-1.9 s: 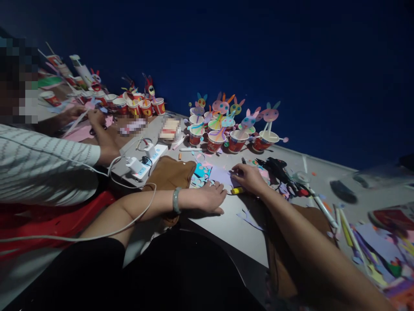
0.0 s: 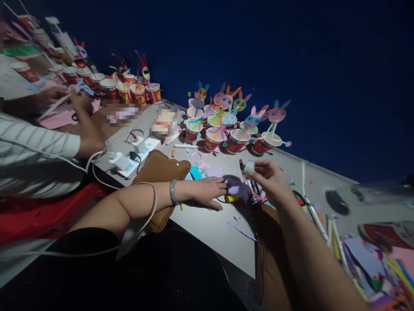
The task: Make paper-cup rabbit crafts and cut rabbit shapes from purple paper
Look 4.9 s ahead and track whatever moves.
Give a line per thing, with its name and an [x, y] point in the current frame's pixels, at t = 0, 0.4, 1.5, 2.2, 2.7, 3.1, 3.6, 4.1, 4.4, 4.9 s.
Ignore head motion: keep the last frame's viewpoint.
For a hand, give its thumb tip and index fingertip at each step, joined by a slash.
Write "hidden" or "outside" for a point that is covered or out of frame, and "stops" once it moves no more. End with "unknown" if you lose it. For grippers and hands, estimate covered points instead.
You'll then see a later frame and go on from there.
purple paper sheet: [235, 187] [236, 183] [230, 182] [234, 183] [237, 183] [233, 179] [235, 176] stops
small tape roll: [249, 168] [234, 172] [228, 172] [238, 173] [243, 170] [226, 174] stops
left hand: [223, 208]/[226, 195] [233, 178]/[229, 174] [222, 196]/[218, 184] [228, 193]/[227, 177] [221, 190]/[220, 181] [222, 204]/[221, 186] [223, 203]/[216, 192] [223, 201]/[216, 192] [221, 193]/[222, 179] [220, 194]/[220, 181]
right hand: [247, 172]/[256, 164] [231, 178]/[238, 167] [233, 172]/[234, 166] [241, 172]/[241, 169] [246, 169]/[248, 165] [230, 171]/[231, 170] [224, 179]/[227, 168] [224, 180]/[227, 167] [225, 180]/[227, 167] [240, 202]/[240, 203]

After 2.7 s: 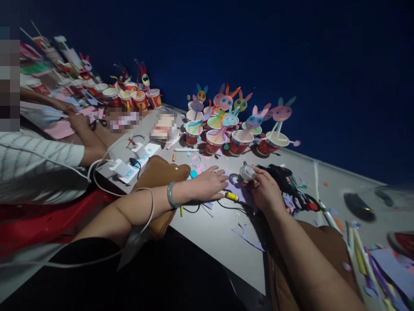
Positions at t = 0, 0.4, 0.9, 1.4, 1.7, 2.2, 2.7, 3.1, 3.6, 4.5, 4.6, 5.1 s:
small tape roll: [246, 173] [229, 177] [226, 178] stops
black pen: hidden hidden hidden hidden hidden [256, 179] [256, 179] [255, 176] [256, 165] [243, 173] [240, 173] [236, 176]
yellow glue stick: [234, 197] [234, 197] [234, 197] [234, 197] [234, 197] [237, 203] [242, 206] stops
left hand: [224, 196]/[222, 186] [224, 210]/[223, 191] [225, 209]/[218, 197] [225, 207]/[218, 198] [223, 198]/[224, 184] [223, 200]/[222, 185] [224, 201]/[225, 185] [225, 202]/[225, 186] [226, 202]/[224, 186] [225, 201]/[226, 185] [225, 201]/[226, 185] [226, 201]/[223, 194]
right hand: [249, 172]/[251, 168] [232, 174]/[234, 173] [226, 183]/[229, 171] [226, 185]/[229, 171] [227, 184]/[229, 171] [244, 208]/[245, 208] [259, 183]/[256, 183] [249, 178]/[251, 182] [251, 162]/[252, 164] [232, 185]/[237, 171] [230, 185]/[234, 171] [230, 185]/[230, 173]

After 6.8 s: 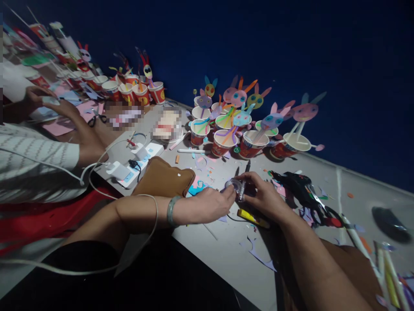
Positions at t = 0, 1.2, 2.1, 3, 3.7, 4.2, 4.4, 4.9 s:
black pen: [244, 181] [227, 165] [237, 161] hidden [264, 176] [268, 192] [266, 198] [255, 211]
left hand: [228, 209]/[234, 191] [237, 219]/[232, 196] [236, 218]/[234, 193] [237, 218]/[232, 195] [236, 218]/[232, 196] [235, 217]/[235, 195] [234, 216]/[240, 184] [230, 213]/[238, 179]
right hand: [240, 193]/[237, 179] [223, 167]/[227, 173] [232, 162]/[236, 169] unknown

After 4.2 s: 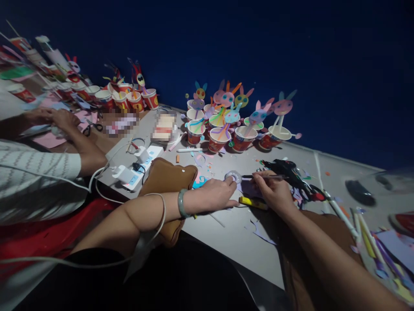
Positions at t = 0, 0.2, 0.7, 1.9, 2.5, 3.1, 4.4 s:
black pen: [264, 177] [263, 183] [255, 196] [243, 200] [265, 187] [259, 165] [260, 171]
left hand: [239, 203]/[235, 185] [238, 203]/[239, 174] [233, 201]/[237, 170] [224, 194]/[236, 169] [225, 194]/[236, 173] [225, 195]/[232, 187] [226, 196]/[233, 187]
right hand: [253, 173]/[253, 179] [254, 180]/[254, 183] [247, 192]/[245, 193] [237, 197]/[233, 196] [256, 184]/[255, 187] [249, 164]/[251, 175] [252, 169]/[254, 177]

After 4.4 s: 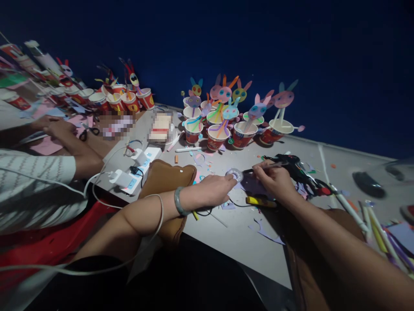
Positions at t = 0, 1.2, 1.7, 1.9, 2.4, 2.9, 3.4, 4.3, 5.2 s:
black pen: [262, 168] [244, 159] [224, 160] [226, 157] [254, 159] [260, 192] [240, 201] [273, 192] [257, 190]
left hand: [227, 195]/[234, 185] [234, 203]/[232, 189] [237, 205]/[233, 188] [237, 205]/[234, 187] [233, 200]/[235, 183] [224, 193]/[234, 176] [222, 190]/[234, 174] [223, 189]/[234, 176] [229, 182]/[228, 180]
right hand: [253, 166]/[255, 175] [236, 160]/[241, 170] [220, 161]/[225, 165] [222, 155]/[228, 159] [244, 158]/[251, 170] [250, 187]/[252, 192] [234, 196]/[231, 198] [260, 186]/[259, 189] [261, 199]/[244, 188]

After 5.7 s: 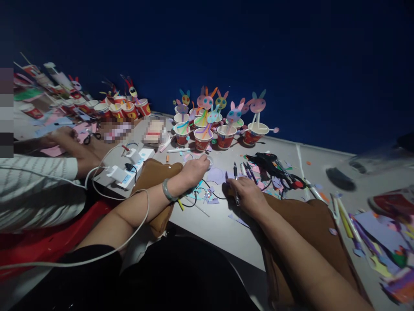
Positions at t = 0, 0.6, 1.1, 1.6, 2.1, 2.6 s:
purple paper sheet: [217, 177] [227, 175] [226, 175] [221, 175] [219, 173] [224, 173]
small tape roll: [206, 162] [195, 162] stops
black pen: [235, 182] [284, 167] [316, 176] [326, 171] [264, 152] hidden
red bottle cap: [298, 184] hidden hidden hidden [242, 157] hidden
left hand: [205, 166]/[205, 167] [217, 185]/[219, 186] [227, 206]/[226, 192] [229, 208]/[227, 194] [229, 202]/[225, 200] [224, 198]/[219, 183]
right hand: [237, 190]/[227, 184] [269, 177]/[264, 170] [295, 184]/[299, 178] [306, 174]/[309, 172] [243, 158]/[251, 149] unknown

